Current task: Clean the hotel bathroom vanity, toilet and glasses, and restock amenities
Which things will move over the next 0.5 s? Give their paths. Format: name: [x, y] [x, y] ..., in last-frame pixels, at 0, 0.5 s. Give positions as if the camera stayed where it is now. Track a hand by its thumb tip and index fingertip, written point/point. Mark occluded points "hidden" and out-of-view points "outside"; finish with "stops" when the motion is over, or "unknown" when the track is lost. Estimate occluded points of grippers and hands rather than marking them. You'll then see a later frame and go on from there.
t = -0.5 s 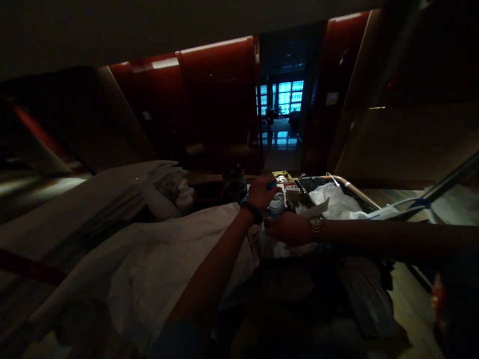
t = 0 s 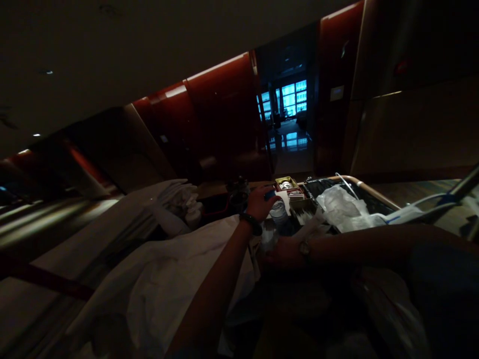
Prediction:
right hand: [275, 261]/[267, 261] [283, 251]/[274, 256]

